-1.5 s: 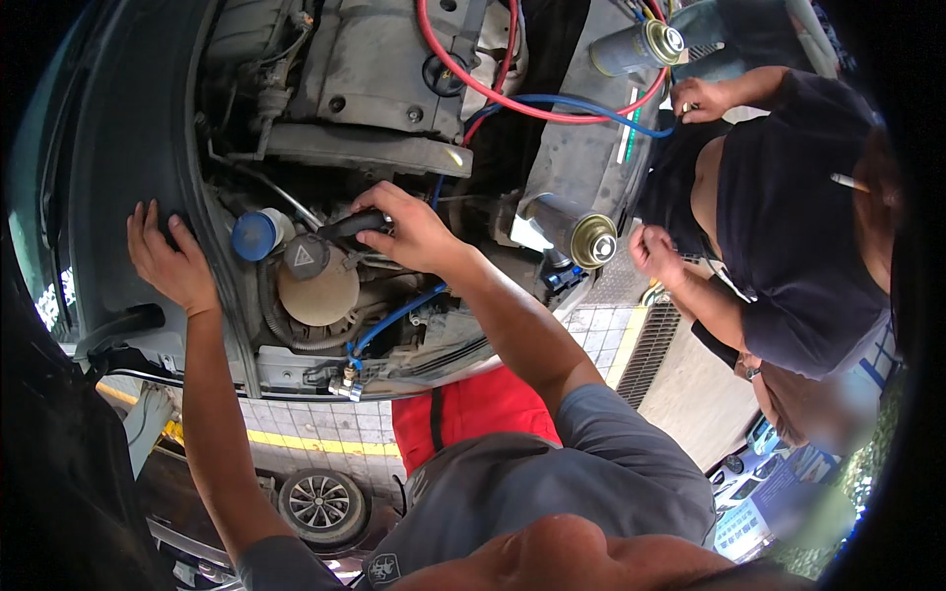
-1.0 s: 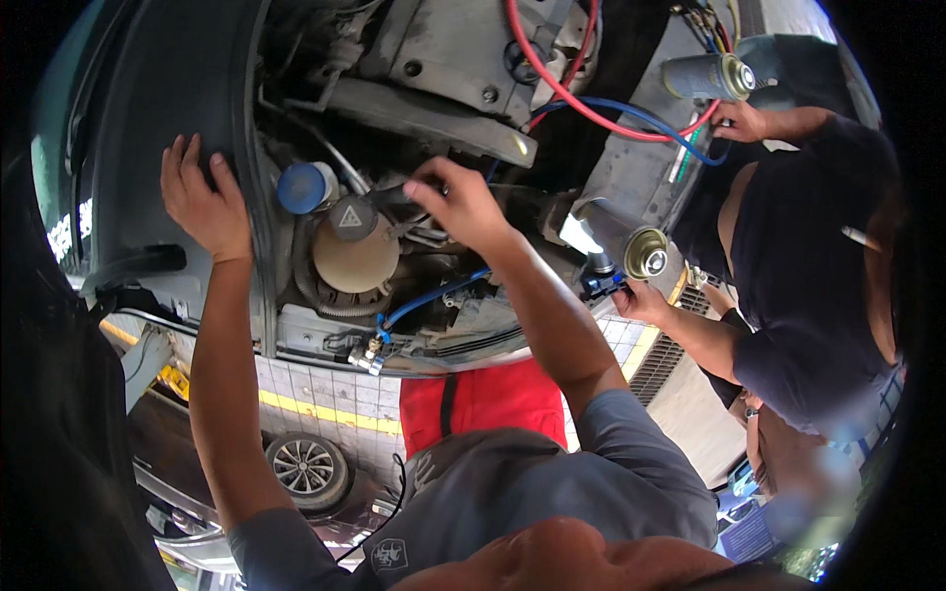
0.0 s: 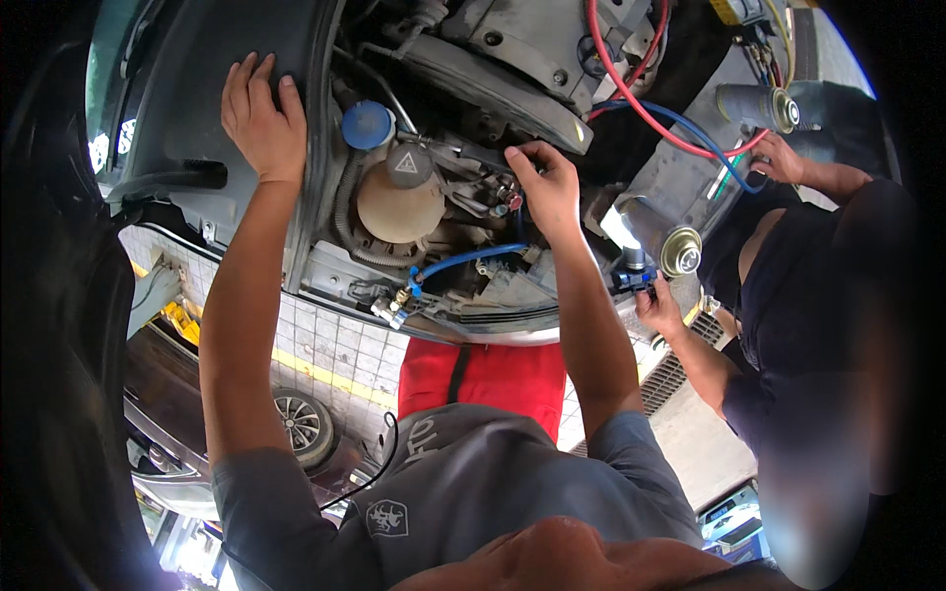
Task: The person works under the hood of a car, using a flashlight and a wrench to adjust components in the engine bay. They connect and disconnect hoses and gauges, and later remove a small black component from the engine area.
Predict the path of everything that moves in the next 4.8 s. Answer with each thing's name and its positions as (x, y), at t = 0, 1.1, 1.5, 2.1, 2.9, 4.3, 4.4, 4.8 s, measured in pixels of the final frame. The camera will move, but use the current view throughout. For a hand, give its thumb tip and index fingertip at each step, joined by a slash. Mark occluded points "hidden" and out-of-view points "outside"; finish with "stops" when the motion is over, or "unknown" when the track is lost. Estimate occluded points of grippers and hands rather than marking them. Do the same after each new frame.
black-handled socket wrench: (470, 152) (586, 456) (578, 487) (614, 469) (486, 494) (261, 164) (267, 149) (282, 171)
left hand: (287, 75)/(273, 56) (430, 482)/(422, 469) (411, 445)/(404, 428) (462, 259)/(453, 230) (522, 440)/(532, 391) (282, 173)/(264, 182) (285, 168)/(264, 174) (297, 189)/(269, 178)
right hand: (509, 150)/(512, 155) (567, 409)/(568, 387) (569, 441)/(558, 411) (623, 434)/(625, 415) (535, 460)/(524, 434) (580, 398)/(582, 379) (580, 399)/(582, 380) (610, 311)/(625, 283)

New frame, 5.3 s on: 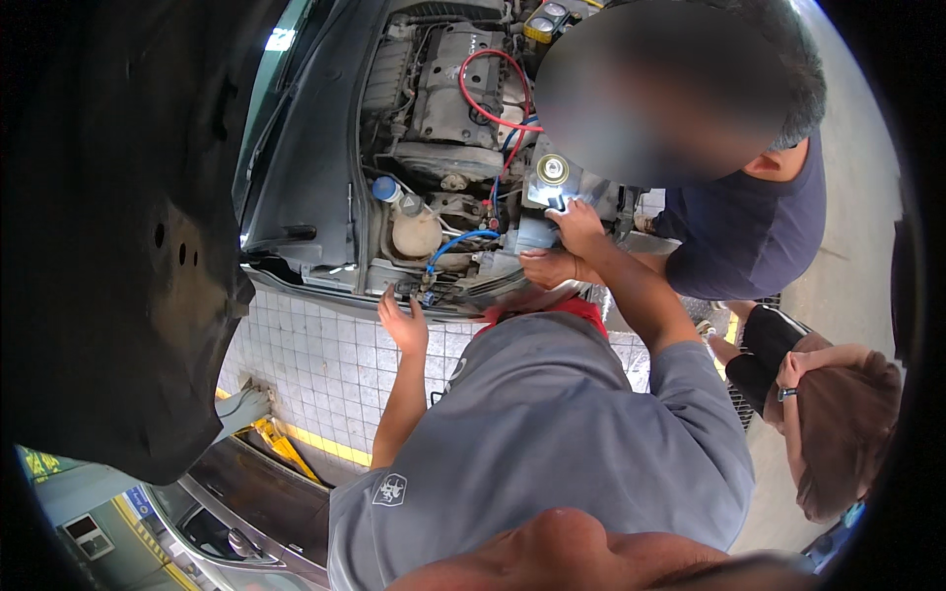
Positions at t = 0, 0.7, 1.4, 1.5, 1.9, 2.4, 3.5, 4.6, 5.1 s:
blue and black cordless flashlight: (562, 207) (511, 214) (487, 271) (484, 279) (485, 292) (488, 317) (464, 235) (497, 288) (509, 294)
left hand: (411, 298)/(392, 284) (396, 259)/(378, 243) (495, 299)/(470, 265) (494, 298)/(467, 267) (492, 307)/(476, 285) (501, 321)/(490, 308) (483, 238)/(449, 232) (499, 292)/(494, 284) (511, 294)/(502, 293)
right hand: (561, 233)/(550, 215) (509, 221)/(505, 213) (491, 289)/(479, 263) (492, 308)/(477, 265) (507, 289)/(496, 278) (500, 311)/(500, 313) (540, 281)/(536, 276) (527, 306)/(520, 288) (532, 301)/(526, 278)

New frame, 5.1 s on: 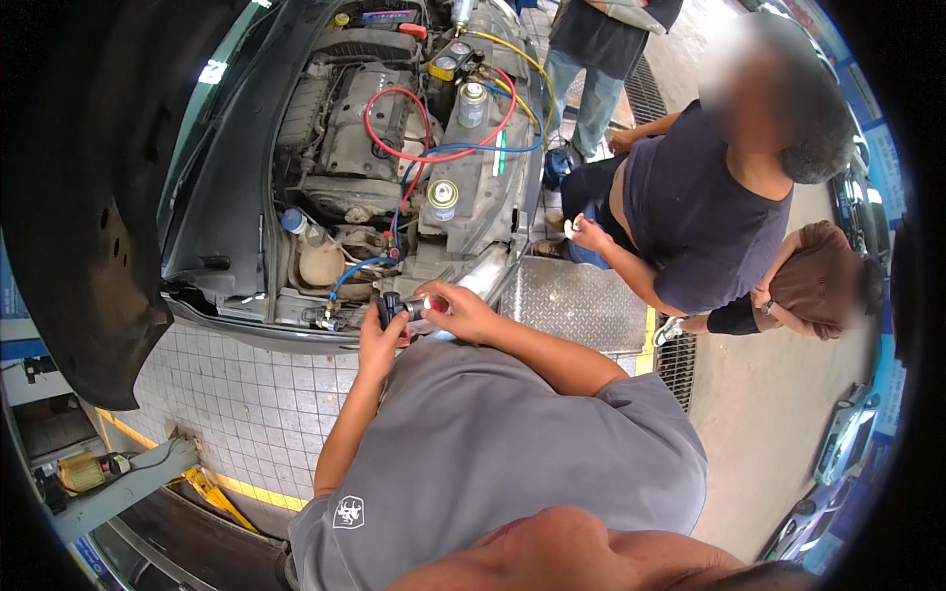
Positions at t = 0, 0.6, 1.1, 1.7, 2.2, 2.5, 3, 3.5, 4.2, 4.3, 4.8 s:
blue and black cordless flashlight: (401, 309) (401, 310) (401, 306) (412, 303) (426, 305) (425, 311) (430, 308) (409, 300) (386, 253) (383, 246) (385, 216)
left hand: (404, 310)/(396, 310) (407, 309)/(395, 310) (407, 307)/(395, 306) (419, 311)/(406, 299) (362, 306)/(348, 298) (347, 311)/(328, 298) (337, 300)/(328, 294) (343, 311)/(331, 297) (275, 242)/(257, 233) stops
right hand: (424, 315)/(418, 294) (421, 324)/(417, 296) (419, 320)/(414, 296) (424, 322)/(420, 294) (429, 322)/(423, 301) (434, 326)/(425, 305) (433, 325)/(429, 300) (407, 309)/(397, 277) (397, 261)/(384, 230) (393, 253)/(380, 224) (387, 223)/(382, 199)

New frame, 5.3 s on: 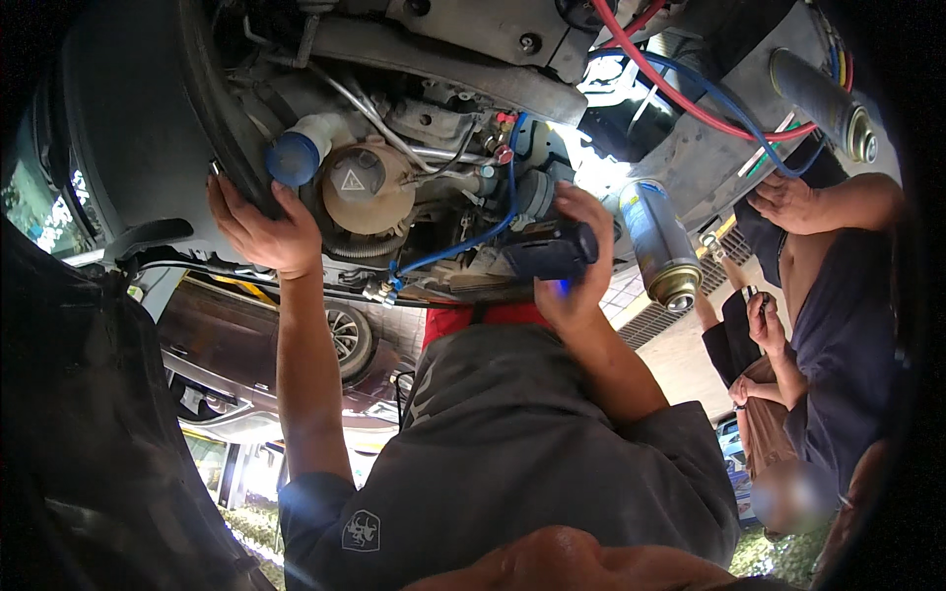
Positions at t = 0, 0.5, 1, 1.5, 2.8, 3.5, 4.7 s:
blue and black cordless flashlight: (551, 251) (558, 313) (557, 295) (536, 387) (572, 422) (552, 419) (529, 425)
left hand: (276, 176)/(222, 173) (277, 168)/(222, 166) (281, 167)/(225, 163) (276, 166)/(222, 163) (557, 453)/(558, 432) (544, 429)/(544, 419) (519, 429)/(519, 408)
right hand: (538, 250)/(560, 201) (521, 289)/(555, 259) (517, 295)/(554, 241) (513, 400)/(530, 346) (572, 407)/(590, 399) (548, 419)/(567, 411) (526, 434)/(546, 422)

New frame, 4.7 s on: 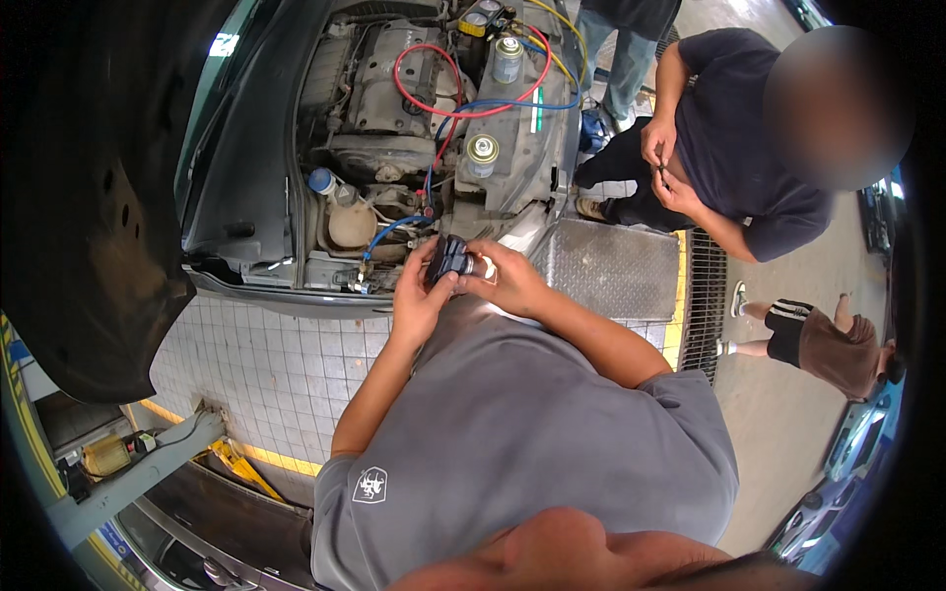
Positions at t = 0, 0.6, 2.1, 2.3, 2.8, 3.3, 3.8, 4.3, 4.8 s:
right hand: (465, 283)/(466, 250) (461, 293)/(460, 264) stops

